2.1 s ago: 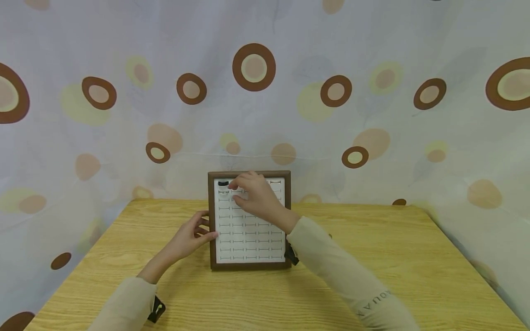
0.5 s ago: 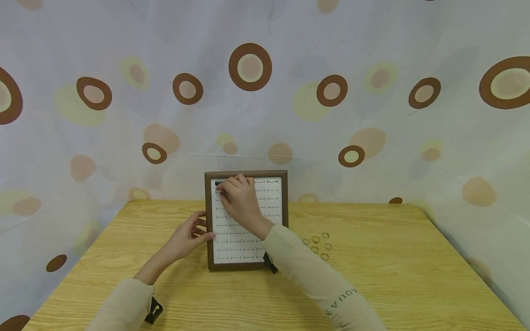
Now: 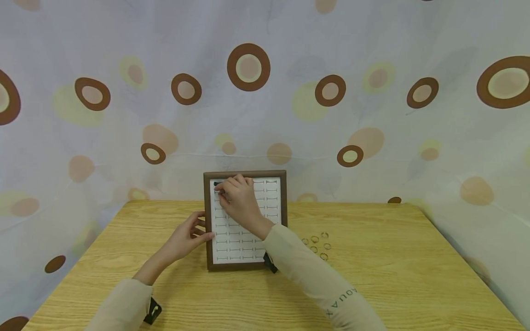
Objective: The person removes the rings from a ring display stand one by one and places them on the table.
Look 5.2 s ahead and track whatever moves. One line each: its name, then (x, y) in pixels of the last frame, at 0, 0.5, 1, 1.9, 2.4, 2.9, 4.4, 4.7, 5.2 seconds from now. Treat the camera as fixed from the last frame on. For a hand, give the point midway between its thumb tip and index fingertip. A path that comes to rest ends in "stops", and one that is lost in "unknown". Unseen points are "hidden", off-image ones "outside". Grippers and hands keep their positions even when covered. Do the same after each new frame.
thin metal ring: (220, 192) (219, 193) (218, 195) (259, 204) (296, 207) (309, 215) (306, 233) stops
right hand: (226, 190) (226, 192) (225, 194) (265, 202) (300, 205) (312, 212) (310, 231) (310, 230) (306, 217)

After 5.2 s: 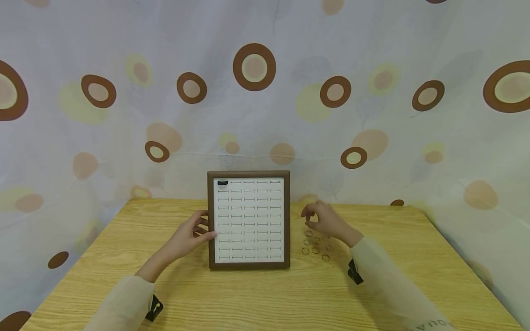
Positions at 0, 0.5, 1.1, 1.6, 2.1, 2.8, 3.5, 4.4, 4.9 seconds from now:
right hand: (308, 218) (305, 202) (301, 189) (282, 192) (254, 190) (231, 185) stops

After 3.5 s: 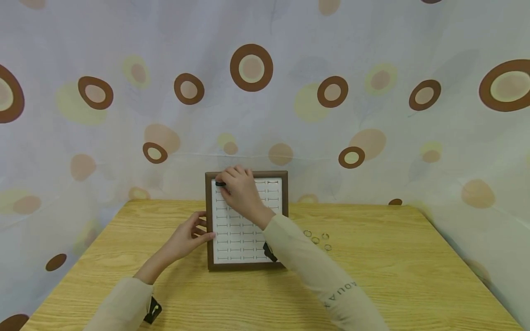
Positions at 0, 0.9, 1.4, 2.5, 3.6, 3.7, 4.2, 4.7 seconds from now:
wide black ring: (220, 184) (221, 183) (221, 184) (222, 186) (265, 197) (272, 201) (308, 214) (332, 225)
right hand: (227, 182) (228, 183) (227, 184) (228, 187) (268, 199) (275, 202) (309, 215) (331, 225)

